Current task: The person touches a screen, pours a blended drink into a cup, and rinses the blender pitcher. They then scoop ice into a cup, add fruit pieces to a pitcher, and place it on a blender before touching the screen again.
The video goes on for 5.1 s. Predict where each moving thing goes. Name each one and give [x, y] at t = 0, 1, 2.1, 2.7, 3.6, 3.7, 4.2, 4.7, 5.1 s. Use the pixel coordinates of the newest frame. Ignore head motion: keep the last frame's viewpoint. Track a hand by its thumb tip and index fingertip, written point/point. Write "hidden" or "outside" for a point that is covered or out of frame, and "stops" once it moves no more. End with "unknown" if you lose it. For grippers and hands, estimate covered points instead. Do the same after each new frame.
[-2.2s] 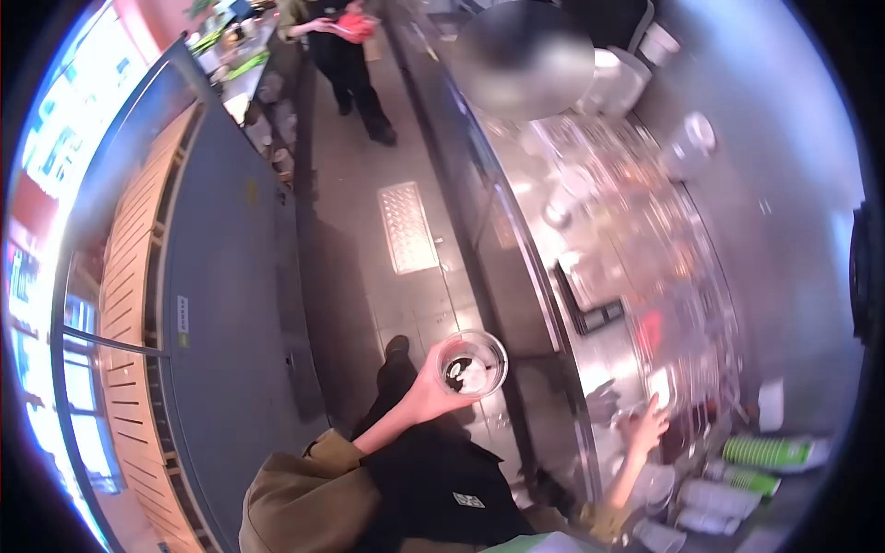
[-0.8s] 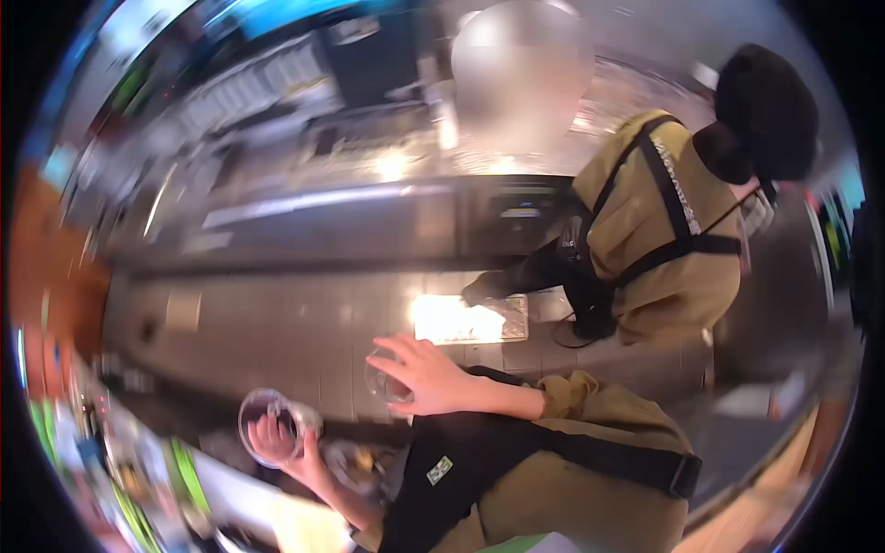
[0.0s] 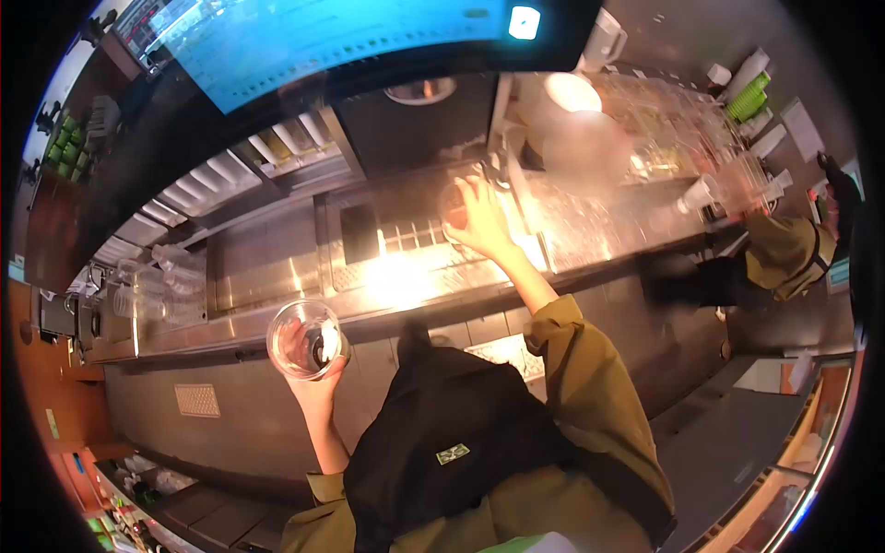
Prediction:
clear plastic drink cup: [307, 340] [269, 312] [288, 311] [281, 314] [250, 353] [225, 369] [130, 416] [104, 377] [85, 359]
clear cup with label: [460, 210] [425, 171] [425, 171] [425, 171] [429, 175] [388, 186] [171, 322] [155, 302] [155, 302]
left hand: [343, 359]/[284, 326] [314, 329]/[261, 294] [334, 331]/[277, 294] [327, 333]/[272, 302] [282, 366]/[238, 348] [252, 379]/[215, 364] [146, 417]/[127, 413] [115, 382]/[103, 375] [102, 358]/[91, 348]
right hand: [450, 226]/[462, 181] [382, 79]/[364, 30] [411, 93]/[390, 46] [484, 77]/[486, 25] [415, 179]/[429, 149] [378, 200]/[383, 159] [168, 324]/[158, 299] [146, 348]/[139, 337] [133, 362]/[136, 355]

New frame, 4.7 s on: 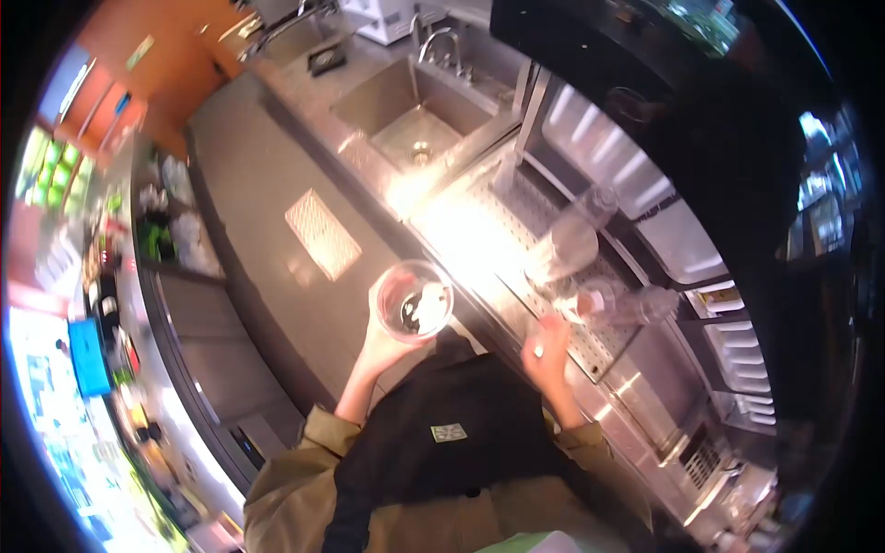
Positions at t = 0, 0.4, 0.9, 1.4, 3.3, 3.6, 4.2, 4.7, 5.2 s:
clear plastic drink cup: [413, 300] [331, 146] [304, 68] [265, 65] hidden hidden [278, 24] stops
clear blender pitcher: hidden hidden hidden hidden outside outside outside [263, 4] [276, 15]
black square pitcher lid: hidden hidden hidden hidden outside outside [318, 22] [314, 5] [314, 65]
left hand: [435, 337]/[394, 270] [354, 165]/[347, 122] [309, 83]/[308, 56] [276, 81]/[267, 68] outside unknown
right hand: [530, 340]/[541, 320] [420, 255]/[431, 251] [348, 207]/[353, 210] [327, 161]/[333, 161] outside unknown

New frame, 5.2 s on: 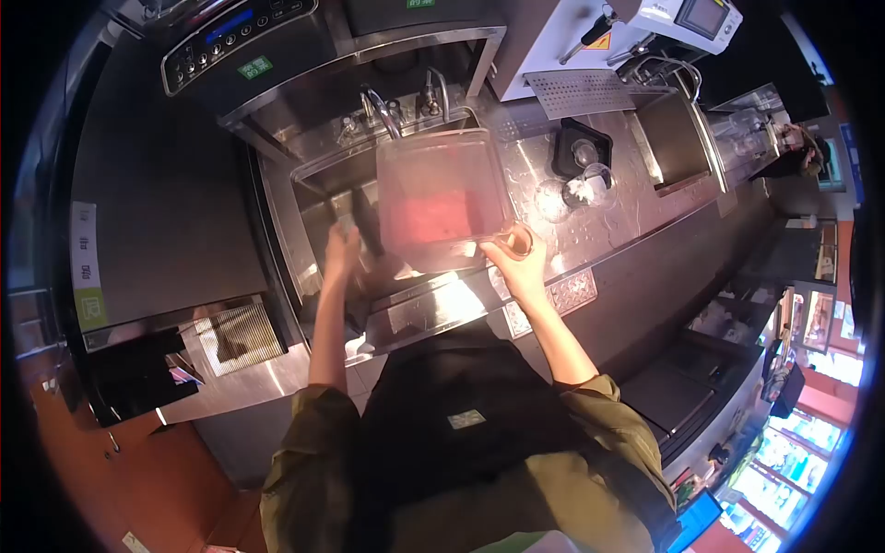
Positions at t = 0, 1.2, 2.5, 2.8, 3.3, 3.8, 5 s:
clear plastic drink cup: [590, 185] [606, 179] [462, 176] [459, 172] [465, 170] [468, 178] [454, 179]
clear blender pitcher: [442, 198] [670, 219] [532, 178] [531, 170] [531, 172] [534, 177] [525, 173]
black square pitcher lid: [354, 228] [439, 220] stops
left hand: [348, 224]/[338, 218] [582, 213]/[572, 168] [485, 218]/[470, 179] [488, 215]/[469, 177] [493, 217]/[472, 175] [497, 227]/[474, 180] [495, 221]/[468, 183]
right hand: [494, 248]/[508, 243] [698, 255]/[718, 259] [543, 211]/[553, 183] [546, 201]/[563, 177] [548, 211]/[568, 186] [544, 207]/[559, 182] [537, 215]/[541, 186]

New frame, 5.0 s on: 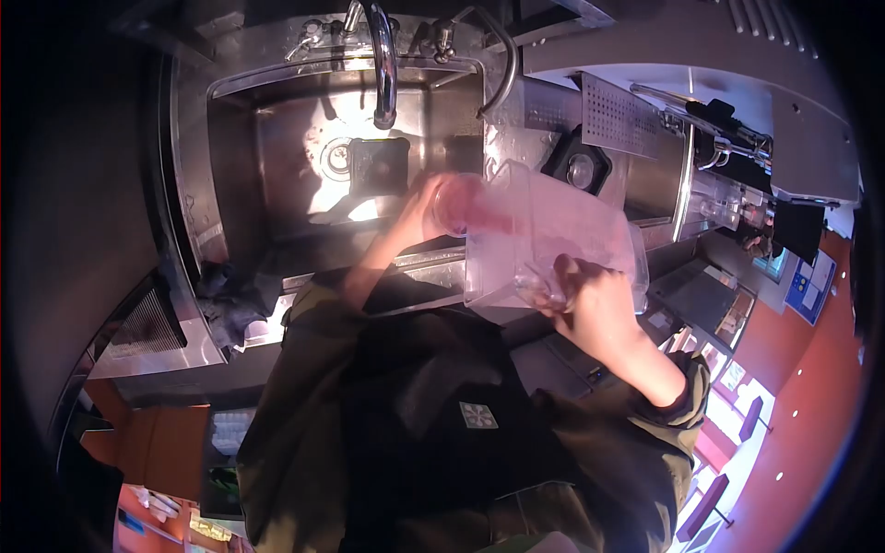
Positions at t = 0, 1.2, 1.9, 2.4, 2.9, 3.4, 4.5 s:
clear plastic drink cup: [455, 205] [448, 200] [428, 184] [429, 186] [423, 180] [424, 177] [405, 165]
clear blender pitcher: [550, 238] [543, 207] [492, 219] [483, 202] [487, 184] [483, 177] [513, 224]
left hand: [464, 229]/[450, 173] [460, 228]/[451, 169] [431, 202]/[417, 159] [434, 210]/[434, 164] [431, 196]/[430, 162] [431, 187]/[431, 160] [415, 182]/[395, 139]
right hand: [542, 299]/[564, 271] [554, 278]/[576, 253] [498, 265]/[535, 241] [458, 243]/[480, 226] [465, 217]/[466, 214] [467, 213]/[468, 211] [569, 286]/[594, 260]

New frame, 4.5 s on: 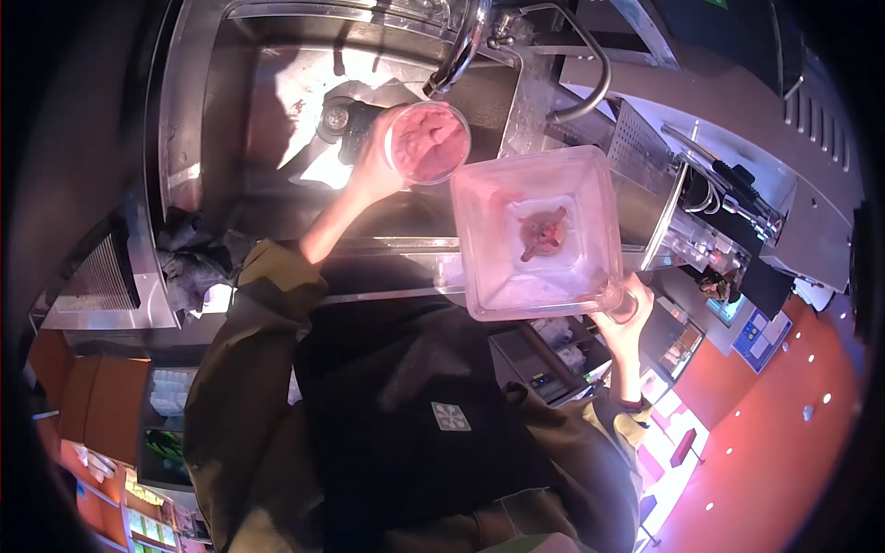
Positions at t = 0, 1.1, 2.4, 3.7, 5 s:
clear plastic drink cup: [427, 142] [176, 293] [400, 353] [515, 463] hidden
clear blender pitcher: [536, 232] [314, 108] [380, 118] hidden hidden
black square pitcher lid: [365, 131] [365, 131] [402, 159] hidden hidden
left hand: [433, 163]/[425, 112] [238, 284]/[144, 259] [417, 361]/[396, 336] [494, 466]/[528, 461] [505, 385]/[506, 373]
right hand: [578, 305]/[605, 284] [365, 155]/[361, 138] [414, 187]/[417, 175] [435, 433]/[439, 431] [465, 412]/[461, 409]

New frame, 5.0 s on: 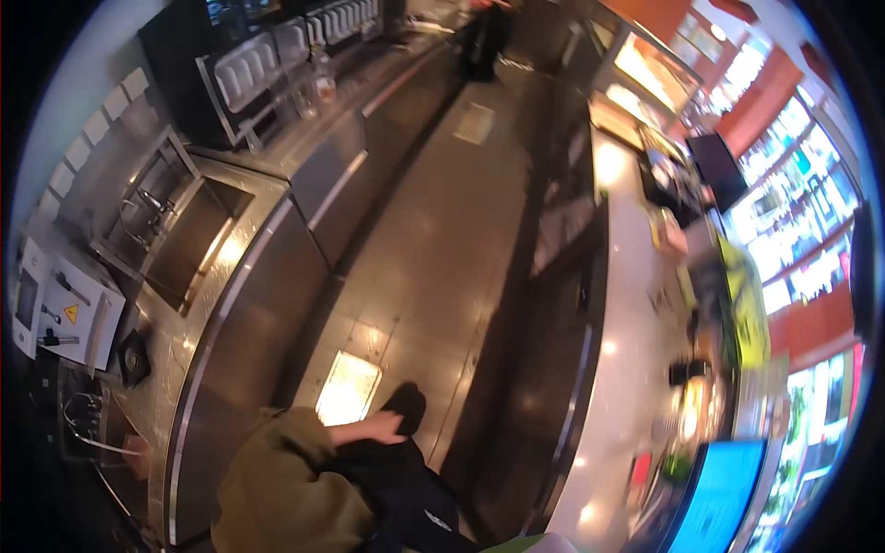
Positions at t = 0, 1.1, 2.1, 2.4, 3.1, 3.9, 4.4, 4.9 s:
clear shaker cup: hidden [301, 76] [415, 70] [406, 77] [414, 78] [367, 45] [359, 46] [378, 49]
metal ice scoop: hidden hidden hidden [361, 52] [369, 103] [369, 11] [361, 15] [362, 45]
left hand: [407, 443]/[405, 427] [310, 76]/[290, 78] [417, 67]/[413, 71] [409, 75]/[405, 80] [414, 71]/[417, 85] [374, 44]/[360, 36] [369, 44]/[352, 48] [383, 47]/[366, 53]
right hand: [472, 497]/[470, 498] [493, 119]/[493, 121] [365, 87]/[362, 89] [367, 72]/[367, 74] [363, 112]/[363, 114] [382, 23]/[385, 26] [376, 27]/[377, 30] [357, 77]/[352, 78]

